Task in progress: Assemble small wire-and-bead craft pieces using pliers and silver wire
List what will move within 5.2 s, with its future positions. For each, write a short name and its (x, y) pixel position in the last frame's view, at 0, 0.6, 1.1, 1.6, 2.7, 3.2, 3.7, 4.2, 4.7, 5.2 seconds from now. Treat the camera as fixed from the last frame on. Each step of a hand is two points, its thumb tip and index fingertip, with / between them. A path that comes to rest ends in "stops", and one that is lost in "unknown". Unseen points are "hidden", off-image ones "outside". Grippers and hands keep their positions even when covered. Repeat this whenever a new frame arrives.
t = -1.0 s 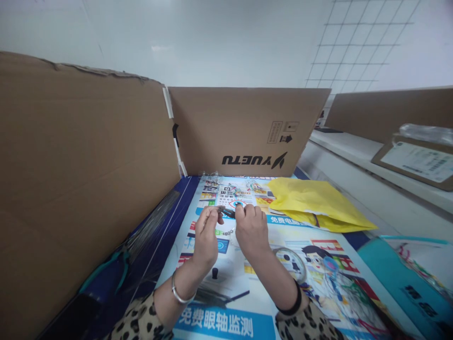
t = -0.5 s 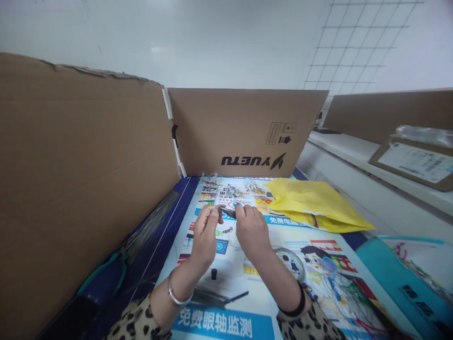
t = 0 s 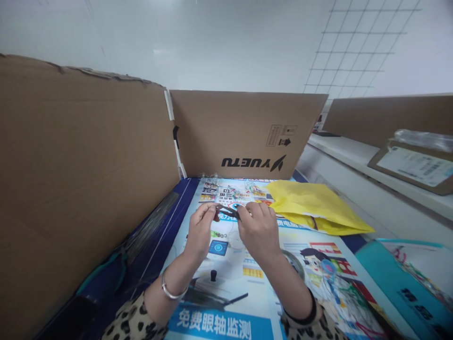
yellow-handled pliers: (236, 214) (234, 216) (234, 215) (234, 215) (237, 219) (238, 213) (235, 222) (231, 224) (230, 223) (226, 224)
left hand: (215, 207)/(220, 209) (213, 207)/(216, 217) (214, 208)/(218, 214) (215, 209)/(217, 216) (222, 212)/(222, 218) (216, 204)/(220, 206) stops
right hand: (242, 214)/(240, 211) (239, 214)/(235, 208) (239, 214)/(236, 207) (238, 215)/(235, 207) (234, 223)/(228, 217) (233, 217)/(236, 226) (229, 222)/(230, 234) (227, 222)/(227, 235) (229, 221)/(225, 235) (223, 223)/(223, 236)

